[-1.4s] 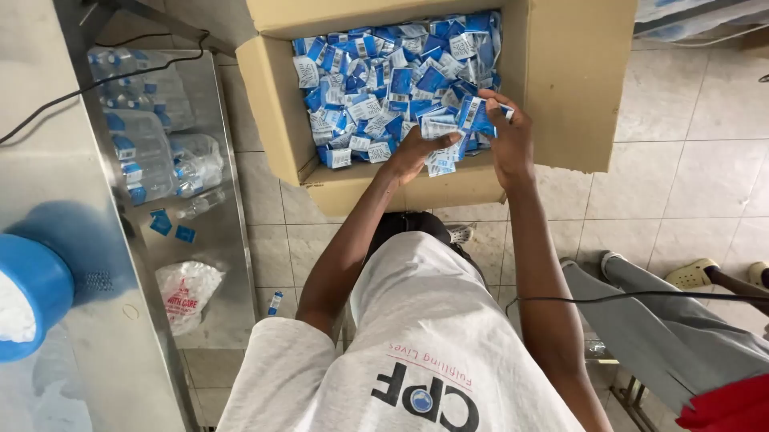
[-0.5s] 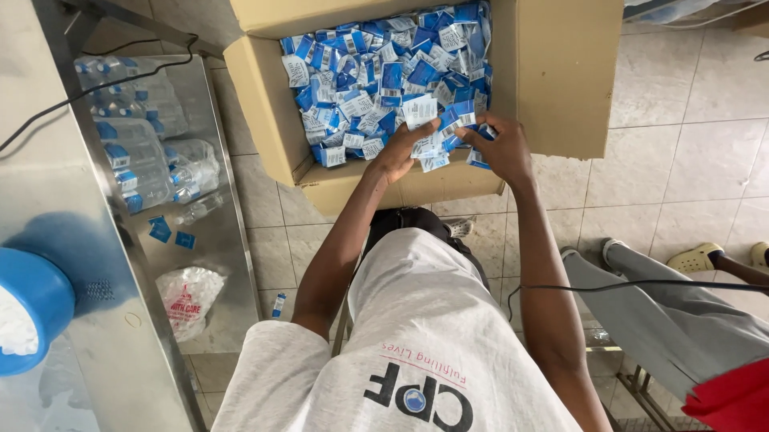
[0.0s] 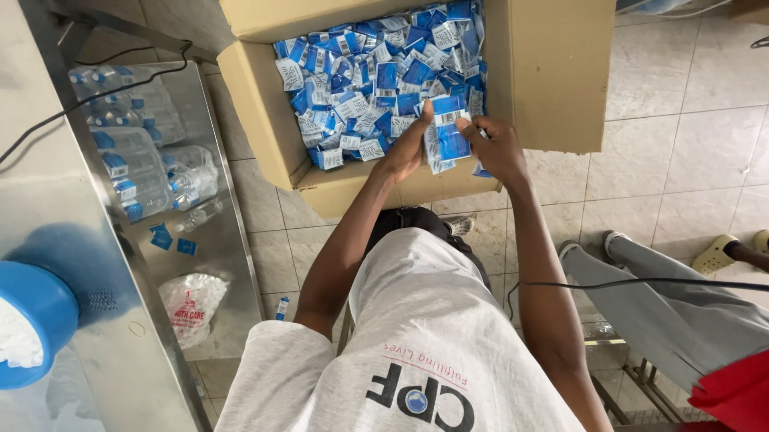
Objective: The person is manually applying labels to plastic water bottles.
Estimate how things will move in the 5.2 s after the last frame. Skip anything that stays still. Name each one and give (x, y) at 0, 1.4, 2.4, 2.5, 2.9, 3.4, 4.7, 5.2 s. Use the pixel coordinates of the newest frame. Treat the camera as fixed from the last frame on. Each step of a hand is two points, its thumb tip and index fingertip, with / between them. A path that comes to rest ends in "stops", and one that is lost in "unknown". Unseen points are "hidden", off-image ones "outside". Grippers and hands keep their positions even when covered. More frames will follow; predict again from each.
stack of blue and white labels: (446, 132) (438, 143) (396, 156) (388, 157) (373, 163) (403, 145) (435, 123) (488, 144)
bunch of blue labels: hidden hidden (446, 117) (446, 117) (449, 111) (456, 108) (534, 140) (589, 166)
left hand: (449, 107)/(448, 106) (415, 119)/(455, 131) (390, 140)/(401, 138) (383, 135)/(392, 130) (365, 144)/(374, 139) (410, 125)/(416, 130) (436, 105)/(428, 103) (492, 139)/(465, 149)
right hand: (461, 120)/(465, 140) (448, 155)/(432, 138) (411, 164)/(401, 149) (437, 131)/(435, 115) (436, 129)/(466, 98) (448, 115)/(453, 95) (516, 140)/(524, 134) (549, 167)/(551, 155)

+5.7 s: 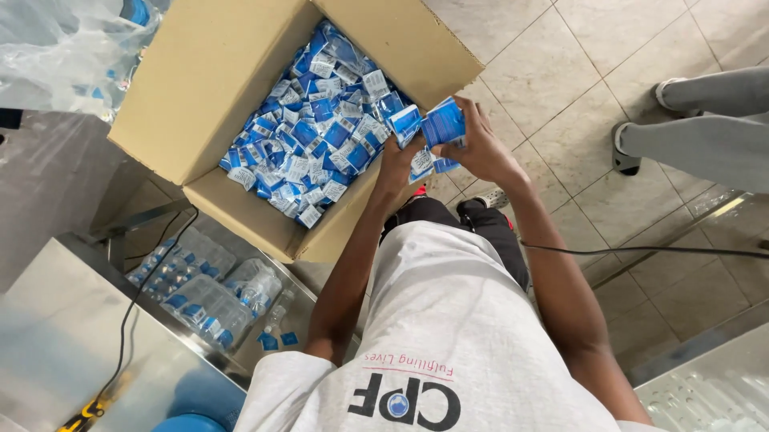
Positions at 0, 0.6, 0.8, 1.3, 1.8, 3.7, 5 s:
stack of blue and white labels: (415, 138) (552, 160) (624, 207) (706, 302) outside outside outside
bunch of blue labels: (443, 124) (602, 171) (654, 213) hidden hidden hidden hidden
left hand: (430, 129)/(418, 133) (582, 155)/(566, 143) (654, 194)/(639, 200) (711, 307)/(708, 301) outside outside outside
right hand: (431, 152)/(447, 102) (558, 176)/(574, 154) (607, 213)/(657, 190) (697, 309)/(747, 315) outside (571, 333)/(564, 330) (701, 420)/(695, 410)

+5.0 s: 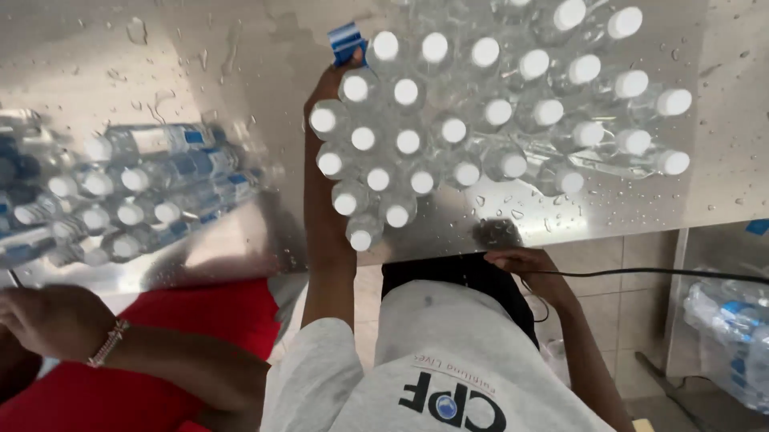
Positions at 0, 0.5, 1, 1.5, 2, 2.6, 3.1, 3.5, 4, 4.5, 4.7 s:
stack of blue and white labels: (347, 44) (326, 101) (260, 258) (487, 263) (474, 299) (456, 311) (442, 304) (430, 351) (529, 355) (489, 364) (457, 364)
blue and white sleeve label: hidden hidden hidden hidden hidden hidden hidden hidden hidden (509, 336) (513, 355)
left hand: (356, 75)/(365, 85) (233, 172)/(243, 169) (235, 281)/(242, 295) (485, 271)/(485, 274) (473, 306)/(464, 309) (456, 316)/(453, 305) (450, 306)/(446, 300) (447, 343)/(459, 334) (556, 353)/(555, 336) (482, 365)/(513, 339) (464, 370)/(479, 329)
right hand: (496, 267)/(489, 260) (592, 322)/(588, 321) (557, 326)/(554, 327) (512, 320)/(505, 320) (489, 342)/(483, 351) (492, 366)/(489, 371) (484, 352)/(475, 348) (554, 316)/(549, 302) (547, 362)/(542, 339) (517, 332)/(514, 324) (529, 353)/(532, 353)

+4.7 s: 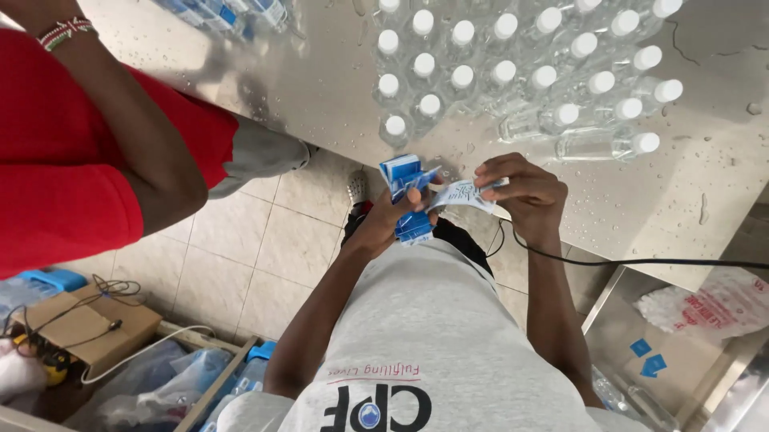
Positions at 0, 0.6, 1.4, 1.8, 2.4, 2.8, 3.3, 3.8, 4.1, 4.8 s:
stack of blue and white labels: (408, 198) (339, 158) (363, 140) (381, 138) (335, 164) (368, 158) (338, 160) (345, 144) (315, 122) (275, 76)
blue and white sleeve label: (464, 196) (373, 170) (430, 161) (412, 133) (389, 146) (397, 148) (389, 150) (365, 139) (350, 133) (312, 91)
clear water bottle with white cap: (395, 131) (395, 131) (395, 131) (406, 131) (390, 147) (397, 145) (391, 144) (365, 140) (343, 126) (301, 77)
left hand: (417, 192)/(439, 184) (367, 165)/(366, 164) (393, 153)/(370, 135) (412, 149)/(389, 123) (372, 171)/(362, 148) (394, 169)/(384, 133) (361, 163)/(357, 149) (377, 160)/(353, 118) (351, 146)/(336, 113) (310, 81)/(275, 59)
right hand: (479, 199)/(482, 196) (414, 184)/(402, 196) (445, 143)/(450, 122) (435, 122)/(436, 112) (396, 164)/(406, 132) (395, 165)/(411, 125) (385, 161)/(402, 129) (372, 156)/(384, 136) (348, 148)/(362, 119) (408, 149)/(443, 130)

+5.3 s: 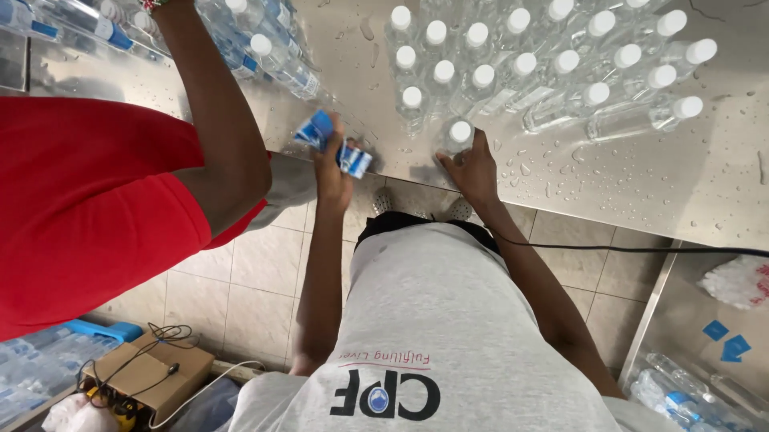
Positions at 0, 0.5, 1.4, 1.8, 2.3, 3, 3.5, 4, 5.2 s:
stack of blue and white labels: (330, 142) (421, 189) (404, 168) (363, 159) (394, 154) (445, 139) (428, 146) (303, 116) (432, 181)
blue and white sleeve label: hidden hidden (496, 182) (454, 139) (446, 145) hidden hidden (294, 85) (302, 110)
clear water bottle with white cap: (455, 138) (444, 144) (444, 144) (444, 144) (447, 145) (451, 152) (435, 153) (277, 68) (286, 100)
left hand: (340, 129)/(339, 124) (427, 170)/(450, 174) (423, 165)/(432, 149) (382, 151)/(390, 135) (417, 151)/(422, 136) (453, 153)/(445, 125) (435, 163)/(426, 134) (316, 123)/(298, 107) (449, 188)/(456, 174)
right hand: (437, 155)/(469, 131) (443, 183)/(444, 144) (509, 165)/(522, 162) (466, 134)/(466, 126) (440, 164)/(464, 122) (435, 161)/(444, 145) (419, 166)/(436, 122) (412, 143)/(433, 107) (440, 190)/(452, 140)

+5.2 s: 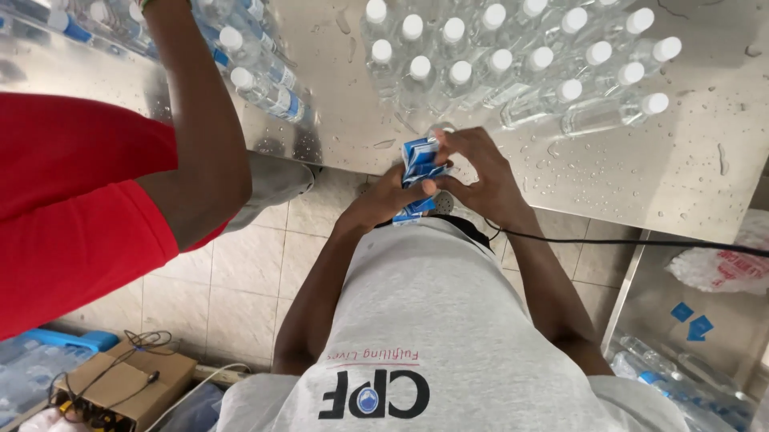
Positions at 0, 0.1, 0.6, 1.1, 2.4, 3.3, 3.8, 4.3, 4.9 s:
stack of blue and white labels: (419, 175) (419, 174) (418, 174) (394, 174) (390, 156) (426, 122) (430, 132) (396, 126) (282, 140)
blue and white sleeve label: hidden (437, 182) (474, 194) (476, 179) (440, 138) (443, 142) (438, 148) (373, 133) (279, 112)
clear water bottle with white cap: (442, 133) (442, 133) (442, 133) (442, 133) (441, 136) (442, 139) (436, 142) (391, 132) (260, 94)
clear water bottle with white cap: hidden hidden hidden hidden hidden (277, 130) (277, 130) (277, 130) (300, 113)
left hand: (437, 183)/(443, 168) (437, 189)/(441, 168) (440, 176)/(450, 157) (415, 176)/(424, 153) (409, 153)/(418, 136) (429, 144)/(432, 122) (397, 145)/(406, 121) (309, 106)/(345, 103) (288, 142)/(282, 123)
right hand: (427, 185)/(438, 134) (438, 183)/(447, 144) (491, 183)/(494, 177) (492, 163)/(503, 148) (454, 147)/(449, 141) (426, 160)/(448, 117) (422, 160)/(439, 123) (448, 104)/(451, 87) (339, 123)/(335, 76)

